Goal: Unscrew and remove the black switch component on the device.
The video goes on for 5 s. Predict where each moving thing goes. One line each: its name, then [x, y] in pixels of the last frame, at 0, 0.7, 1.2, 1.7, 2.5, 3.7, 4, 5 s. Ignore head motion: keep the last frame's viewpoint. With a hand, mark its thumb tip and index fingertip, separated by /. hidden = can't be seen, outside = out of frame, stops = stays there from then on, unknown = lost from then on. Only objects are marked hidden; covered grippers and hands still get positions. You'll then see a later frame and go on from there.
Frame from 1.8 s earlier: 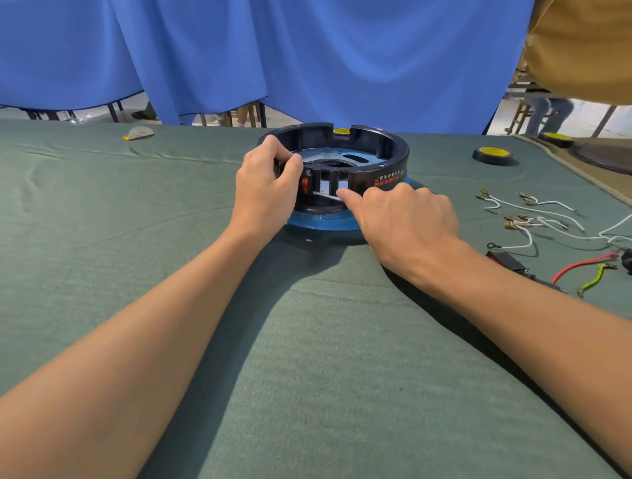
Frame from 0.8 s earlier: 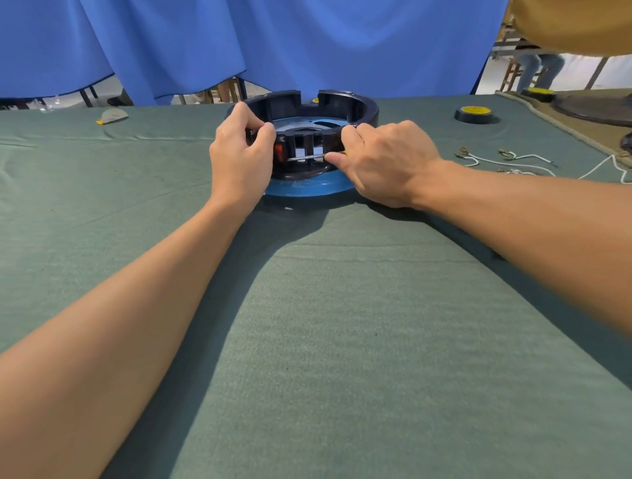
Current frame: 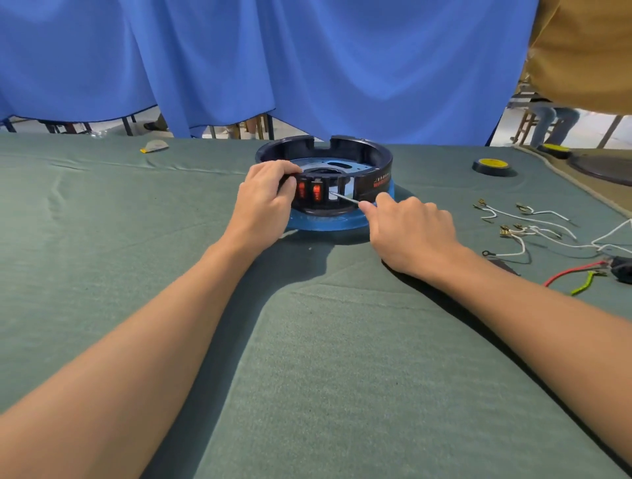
round black and blue appliance base: [325, 182] [291, 187] [277, 196] stops
yellow-handled screwdriver: [354, 201] [377, 218] [357, 206] [349, 205] [365, 198] [437, 193] [420, 210] [478, 248]
black and red rocker switch: [317, 192] [317, 192] [317, 192] [357, 182] [360, 184] [407, 228] [403, 225] [453, 270]
left hand: [289, 176]/[301, 169] [333, 186]/[319, 182] [345, 182]/[323, 191] [342, 174]/[321, 196] [329, 173]/[327, 185] [332, 187]/[328, 195] [347, 206]/[347, 205] [338, 213]/[343, 203]
right hand: [366, 198]/[386, 217] [373, 217]/[383, 237] [364, 215]/[358, 229] [341, 215]/[335, 220] [357, 214]/[348, 214] [431, 179]/[420, 184] [390, 229]/[396, 214] [450, 282]/[433, 255]

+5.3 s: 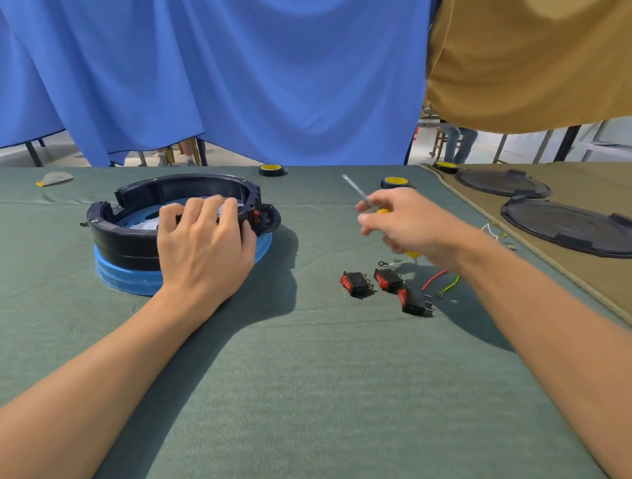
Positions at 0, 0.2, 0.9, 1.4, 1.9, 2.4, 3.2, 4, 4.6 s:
round black and blue appliance base: [179, 232] [178, 232] [210, 222] [213, 221] [210, 223] [214, 217] [189, 221] stops
yellow-handled screwdriver: [381, 212] [304, 223] [272, 184] [259, 190] [239, 209] [283, 185] [286, 234] [259, 228] [258, 228]
left hand: [237, 217]/[223, 218] [245, 215]/[224, 226] [188, 207]/[201, 193] [189, 203]/[207, 204] [188, 203]/[207, 211] [232, 216]/[226, 214] [229, 210]/[213, 221] [239, 212]/[221, 234] [242, 210]/[222, 231]
right hand: [359, 217]/[354, 218] [296, 228]/[280, 223] [251, 178]/[267, 206] [242, 194]/[260, 207] [239, 201]/[265, 206] [243, 156]/[281, 201] [275, 225]/[281, 243] [261, 246]/[249, 250] [253, 245]/[238, 247]

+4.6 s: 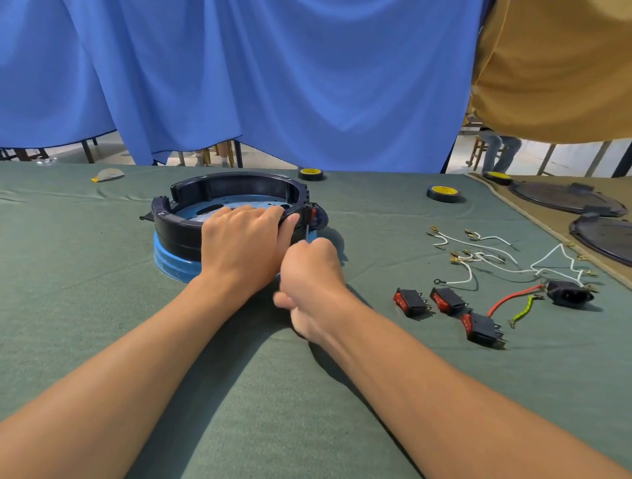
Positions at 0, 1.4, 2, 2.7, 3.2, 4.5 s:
yellow-handled screwdriver: [307, 234] [311, 223] [319, 220] [359, 200] [349, 211] [421, 247]
black and red rocker switch: [314, 214] [320, 215] [321, 214] [325, 214] [364, 248] [401, 266]
right hand: [300, 252]/[286, 253] [308, 223]/[297, 239] [321, 223]/[311, 236] [347, 197]/[345, 198] [346, 238]/[338, 234] [381, 270]/[395, 270]

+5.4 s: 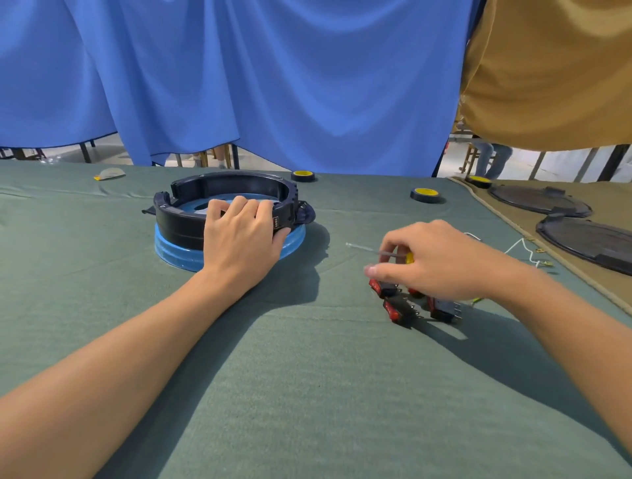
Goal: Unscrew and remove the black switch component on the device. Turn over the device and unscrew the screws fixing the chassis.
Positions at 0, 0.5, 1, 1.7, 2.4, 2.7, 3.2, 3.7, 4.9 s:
round black and blue appliance base: [229, 219] [267, 206] [300, 200] [344, 121] [332, 157] [323, 181] [317, 199] [317, 202] [304, 236]
yellow-handled screwdriver: [403, 257] [359, 217] [382, 218] [391, 215] [396, 213] [394, 214] [393, 211] [392, 219] [366, 180]
left hand: [279, 230]/[258, 222] [303, 209]/[281, 195] [342, 238]/[321, 189] [362, 82]/[323, 92] [287, 110]/[289, 147] [266, 155]/[277, 185] [248, 195]/[236, 199] [255, 185]/[249, 176] [325, 207]/[323, 185]
right hand: [360, 266]/[384, 270] [329, 196]/[341, 214] [356, 201]/[360, 206] [365, 193]/[367, 206] [375, 205]/[374, 196] [375, 212]/[372, 194] [372, 204]/[371, 191] [366, 212]/[369, 205] [371, 194]/[363, 205]

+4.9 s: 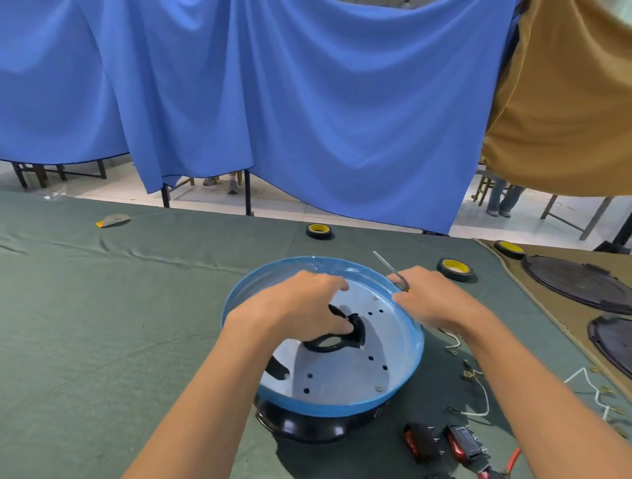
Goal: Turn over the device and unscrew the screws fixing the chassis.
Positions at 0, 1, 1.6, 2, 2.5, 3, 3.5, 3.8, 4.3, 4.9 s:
yellow-handled screwdriver: [397, 275] [412, 251] [401, 254] [396, 257] [385, 256] [381, 256] [383, 258] [380, 257] [383, 257] [387, 258]
left hand: [351, 317]/[348, 279] [369, 321]/[374, 303] [372, 320]/[376, 300] stops
right hand: [403, 294]/[392, 303] [390, 257]/[401, 250] [391, 239]/[398, 219] [388, 246]/[389, 227] [368, 236]/[402, 248] [381, 259]/[384, 260] [374, 253]/[389, 250] [354, 235]/[396, 238] [362, 234]/[395, 237] [375, 240]/[398, 243]

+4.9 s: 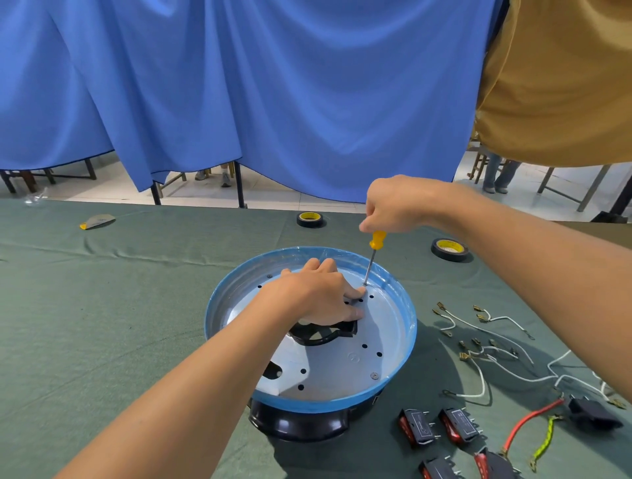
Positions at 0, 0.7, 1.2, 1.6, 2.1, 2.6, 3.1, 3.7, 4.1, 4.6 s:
right hand: [363, 225]/[387, 227] [372, 246]/[373, 241] [362, 243]/[380, 240] [353, 236]/[391, 248] [374, 246]/[368, 243] [377, 239]/[395, 246] [374, 257]/[375, 248] [368, 243]/[371, 236] [363, 238]/[373, 229] [338, 221]/[381, 225]

